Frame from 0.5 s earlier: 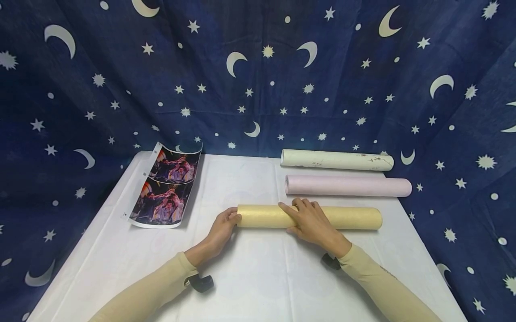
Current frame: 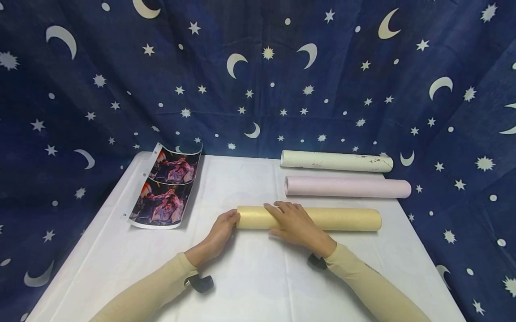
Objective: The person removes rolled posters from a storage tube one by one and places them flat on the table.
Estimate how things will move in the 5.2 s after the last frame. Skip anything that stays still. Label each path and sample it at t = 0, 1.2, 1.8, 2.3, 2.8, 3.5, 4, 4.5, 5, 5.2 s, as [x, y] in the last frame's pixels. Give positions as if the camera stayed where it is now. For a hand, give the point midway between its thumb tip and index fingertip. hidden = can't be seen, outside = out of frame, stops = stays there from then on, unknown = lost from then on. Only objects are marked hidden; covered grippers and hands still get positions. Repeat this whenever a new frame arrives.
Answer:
yellow tube: [310, 218] [313, 219] [318, 218] [325, 214] [332, 210] [341, 206] [348, 203] [353, 202] [356, 201] [358, 201]
poster with team photos: hidden [238, 216] [238, 217] [238, 212] [238, 207] [239, 202] [240, 199] [239, 195] [238, 192] [238, 191]
left hand: [243, 214] [242, 217] [238, 216] [235, 211] [230, 206] [223, 200] [217, 195] [207, 190] [202, 187] [199, 185]
right hand: [269, 220] [270, 220] [284, 218] [289, 215] [296, 211] [304, 206] [311, 202] [317, 200] [321, 199] [322, 199]

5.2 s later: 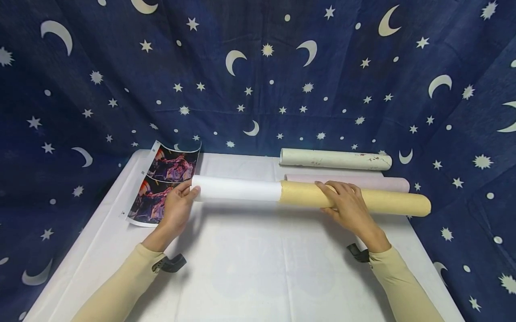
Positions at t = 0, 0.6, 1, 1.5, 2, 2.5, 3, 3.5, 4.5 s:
yellow tube: [356, 199] [358, 201] [362, 204] [358, 213] [353, 203] [350, 192] [347, 186] stops
poster with team photos: [237, 190] [234, 187] [228, 182] [221, 177] [221, 177] [220, 178] [223, 179] [249, 173] [257, 187]
pink tube: [347, 181] [347, 181] [347, 181] [347, 181] [348, 183] [345, 174] stops
left hand: [198, 184] [186, 180] [174, 179] [166, 175] [165, 176] [165, 177] [166, 178] [195, 165] [228, 165]
right hand: [321, 198] [325, 197] [331, 197] [326, 210] [323, 203] [321, 191] [321, 184] [319, 173] [282, 196]

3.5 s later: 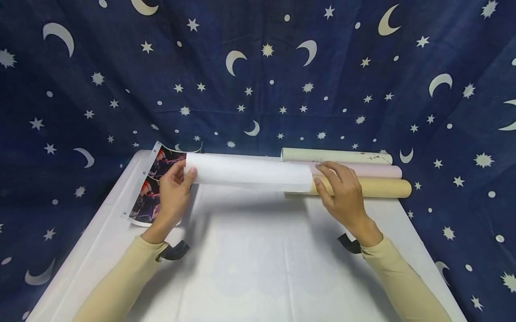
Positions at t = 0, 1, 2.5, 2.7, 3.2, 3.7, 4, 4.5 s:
poster with team photos: [249, 173] [257, 187] [264, 146] [264, 147] [266, 149] [270, 152] [271, 158] [267, 162]
left hand: [195, 165] [228, 164] [245, 155] [243, 155] [238, 156] [233, 155] [230, 155] [232, 162]
right hand: [319, 172] [283, 196] [282, 159] [283, 159] [292, 158] [302, 157] [303, 159] [303, 163]

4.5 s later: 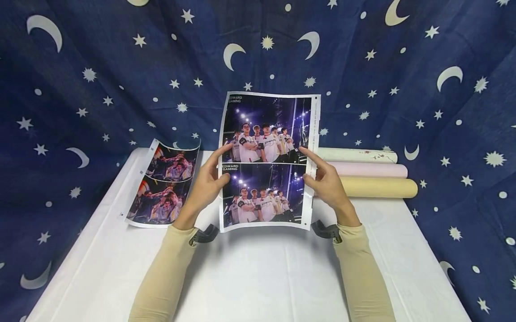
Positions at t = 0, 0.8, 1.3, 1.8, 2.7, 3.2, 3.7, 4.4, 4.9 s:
poster with team photos: [268, 162] [269, 166] [258, 179] [244, 183] [233, 192] [230, 191] [231, 191] [227, 195] [227, 195]
left hand: [231, 162] [231, 163] [223, 167] [209, 172] [205, 178] [205, 176] [205, 175] [203, 168] [214, 164]
right hand: [305, 162] [307, 164] [292, 169] [276, 177] [265, 188] [261, 186] [260, 186] [264, 182] [279, 182]

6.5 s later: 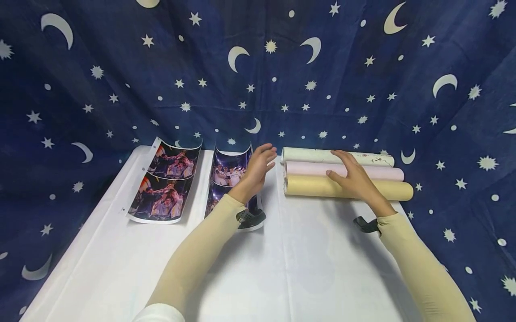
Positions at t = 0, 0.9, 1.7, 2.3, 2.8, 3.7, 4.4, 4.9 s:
white floral tube: [338, 157] [339, 158] [338, 156] [344, 149] [347, 148] [352, 149] [344, 171] [328, 189]
left hand: [274, 148] [283, 152] [288, 147] [304, 131] [306, 131] [290, 140] [273, 164] [255, 182]
right hand: [332, 162] [324, 150] [323, 152] [338, 148] [341, 146] [335, 148] [323, 171] [307, 189]

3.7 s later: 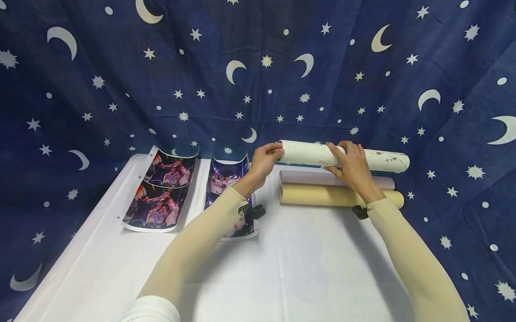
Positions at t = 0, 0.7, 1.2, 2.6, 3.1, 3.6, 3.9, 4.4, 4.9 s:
white floral tube: [344, 157] [337, 177] [322, 195] [304, 209] [306, 209] [307, 210] [307, 210] [308, 209] [315, 206]
left hand: [285, 149] [269, 171] [252, 188] [244, 197] [244, 198] [244, 201] [240, 200] [232, 198] [224, 193]
right hand: [328, 156] [317, 178] [302, 196] [286, 209] [263, 205] [259, 206] [260, 206] [269, 206] [275, 203]

